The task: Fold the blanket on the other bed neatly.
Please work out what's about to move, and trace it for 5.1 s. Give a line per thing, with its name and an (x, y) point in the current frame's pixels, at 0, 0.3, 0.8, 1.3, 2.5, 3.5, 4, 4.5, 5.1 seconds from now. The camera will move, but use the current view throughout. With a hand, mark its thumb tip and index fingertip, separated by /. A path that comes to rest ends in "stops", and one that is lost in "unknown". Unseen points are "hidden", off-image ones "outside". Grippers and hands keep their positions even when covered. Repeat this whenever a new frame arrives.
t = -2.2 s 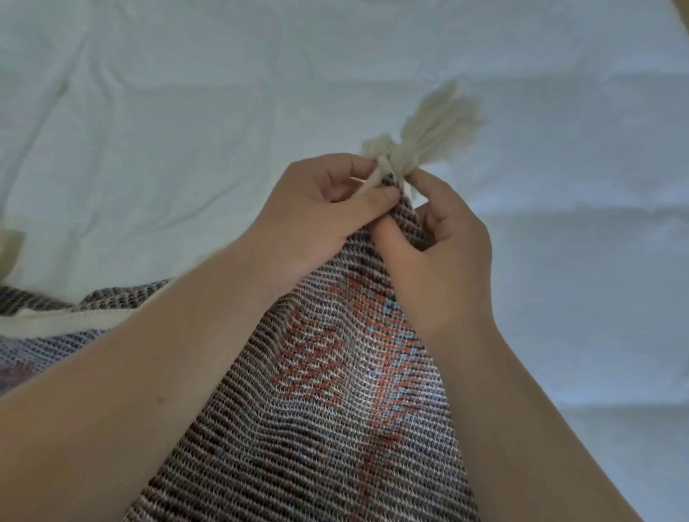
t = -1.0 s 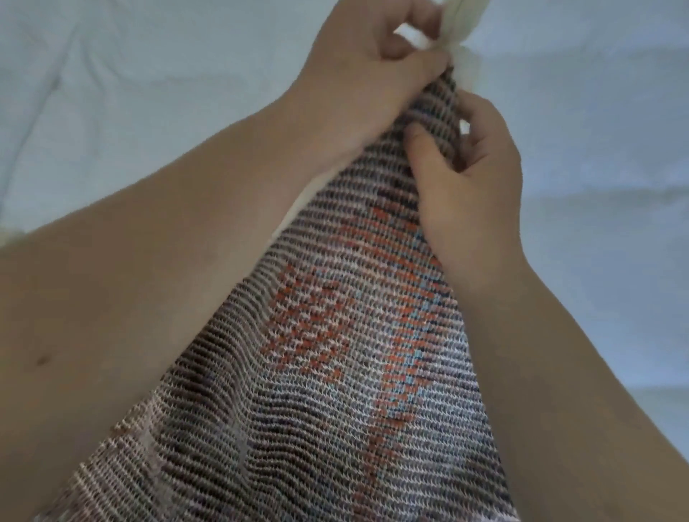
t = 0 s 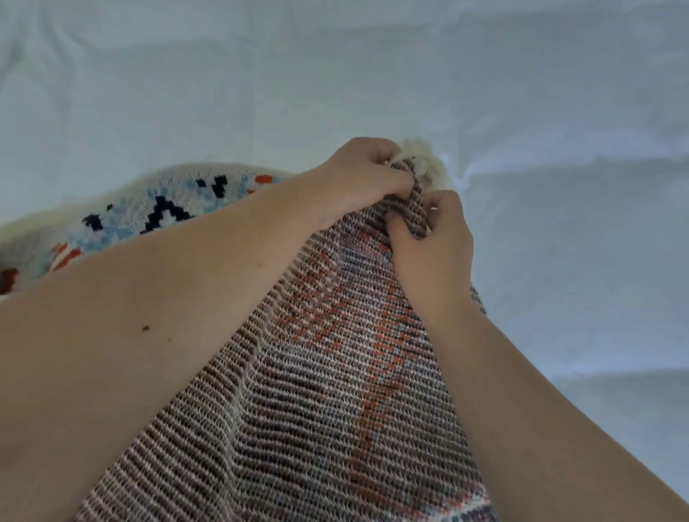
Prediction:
woven patterned blanket with tassels: (269, 398) (277, 386) (234, 318) (240, 352) (343, 447) (357, 439) (251, 433) outside (67, 448)
left hand: (402, 193)/(401, 189) (446, 120)/(458, 111) (412, 284)/(415, 231) (405, 443)/(415, 373) outside outside outside outside outside
right hand: (394, 209)/(410, 205) (420, 184)/(419, 200) (418, 274)/(475, 244) (422, 414)/(457, 374) outside/(557, 508) (581, 516)/(603, 464) outside outside outside

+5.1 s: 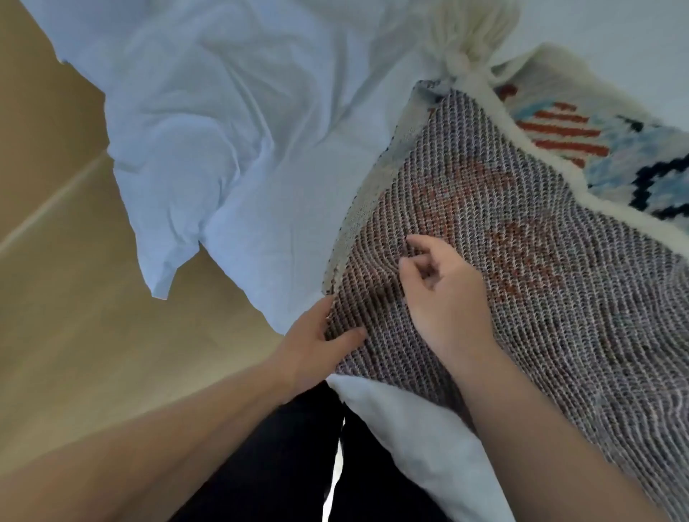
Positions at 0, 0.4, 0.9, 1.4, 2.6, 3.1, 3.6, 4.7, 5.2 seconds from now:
woven patterned blanket with tassels: (560, 291) (497, 307) (460, 315) (524, 268) (480, 183) (496, 149) (488, 119) (545, 180) (507, 227)
left hand: (362, 332)/(364, 307) (307, 357)/(314, 358) (273, 390)/(267, 421) (314, 286)/(311, 279) (462, 68)/(462, 74) (481, 17)/outside outside (411, 112)/(417, 116) (371, 192)/(363, 213)
right hand: (406, 259)/(406, 234) (300, 321)/(308, 301) (311, 314)/(316, 290) (356, 202)/(382, 168) (475, 56)/(472, 59) (490, 21)/(489, 6) outside (404, 126)/(423, 102) (342, 219)/(377, 189)

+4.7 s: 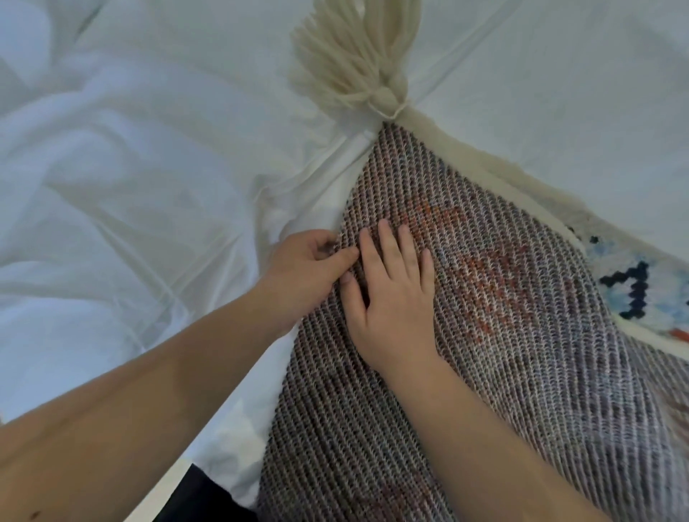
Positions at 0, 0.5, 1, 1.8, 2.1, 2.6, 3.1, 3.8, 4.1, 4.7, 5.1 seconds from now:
woven patterned blanket with tassels: (517, 344) (485, 403) (488, 433) (456, 489) (437, 482) (499, 476) outside outside (659, 486) (684, 501) outside
left hand: (354, 248)/(362, 248) (323, 362)/(316, 371) (296, 438)/(313, 436) (260, 508)/outside (184, 486)/outside outside/(361, 472) outside outside outside outside outside
right hand: (350, 270)/(366, 227) (292, 395)/(328, 340) (278, 465)/(304, 411) outside/(260, 470) outside/(192, 464) outside/(380, 498) outside outside outside outside outside

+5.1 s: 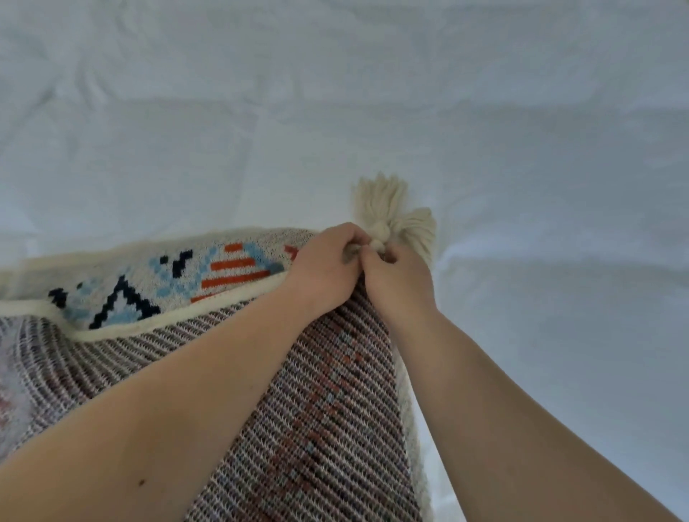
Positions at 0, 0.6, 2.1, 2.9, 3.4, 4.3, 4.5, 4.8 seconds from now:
woven patterned blanket with tassels: (258, 430) (299, 411) (272, 404) (233, 401) (235, 406) (260, 455) (264, 471) (244, 506)
left hand: (355, 255)/(372, 252) (424, 183)/(428, 182) (394, 174)/(393, 171) (330, 222)/(297, 235) (297, 211)/(291, 214) (407, 303)/(417, 270) (396, 343)/(409, 296) (386, 393)/(402, 338)
right hand: (365, 246)/(364, 266) (431, 182)/(429, 172) (388, 171)/(383, 166) (427, 168)/(431, 167) (382, 212)/(385, 239) (395, 325)/(397, 326) (381, 345)/(397, 330) (388, 376)/(398, 376)

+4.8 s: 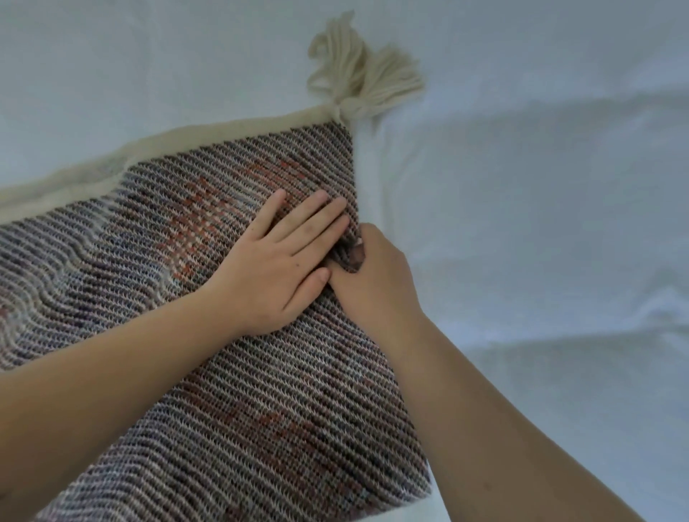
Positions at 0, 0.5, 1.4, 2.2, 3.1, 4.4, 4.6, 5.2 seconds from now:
woven patterned blanket with tassels: (199, 377) (188, 319) (232, 400) (204, 447) outside (136, 418) (170, 402) (199, 395)
left hand: (326, 266)/(339, 214) (359, 319)/(371, 264) outside/(435, 477) outside/(184, 440) outside (68, 281)/(93, 262) (61, 234)/(70, 226) (107, 218)/(111, 225)
right hand: (327, 251)/(338, 250) (351, 379)/(389, 339) outside (199, 511)/(232, 438) outside (199, 271)/(219, 255) (232, 215)/(249, 221) (322, 213)/(341, 222)

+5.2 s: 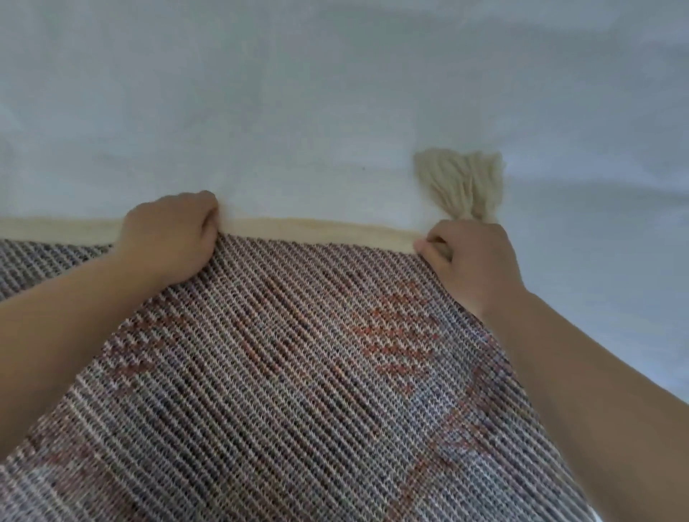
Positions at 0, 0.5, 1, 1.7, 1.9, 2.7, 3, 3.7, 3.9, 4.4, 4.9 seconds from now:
woven patterned blanket with tassels: (274, 393) (350, 407) (397, 412) (423, 416) (396, 414) (224, 414) (160, 426) (105, 419) (183, 393) (265, 406) (235, 417)
left hand: (212, 206)/(206, 212) (470, 262)/(466, 236) (501, 242)/(529, 226) (567, 212)/(549, 220) (537, 223)/(519, 219) (107, 472)/(112, 402) outside/(16, 459) (68, 332)/(68, 269) (152, 285)/(154, 227) (166, 213)/(161, 202) (182, 335)/(173, 281)
right hand: (418, 239)/(429, 250) (513, 242)/(512, 233) (507, 242)/(512, 257) (615, 198)/(621, 218) (585, 212)/(587, 223) (197, 456)/(249, 374) (30, 509)/(77, 424) (99, 318)/(133, 258) (191, 280)/(225, 229) (368, 212)/(378, 215) (231, 333)/(258, 282)

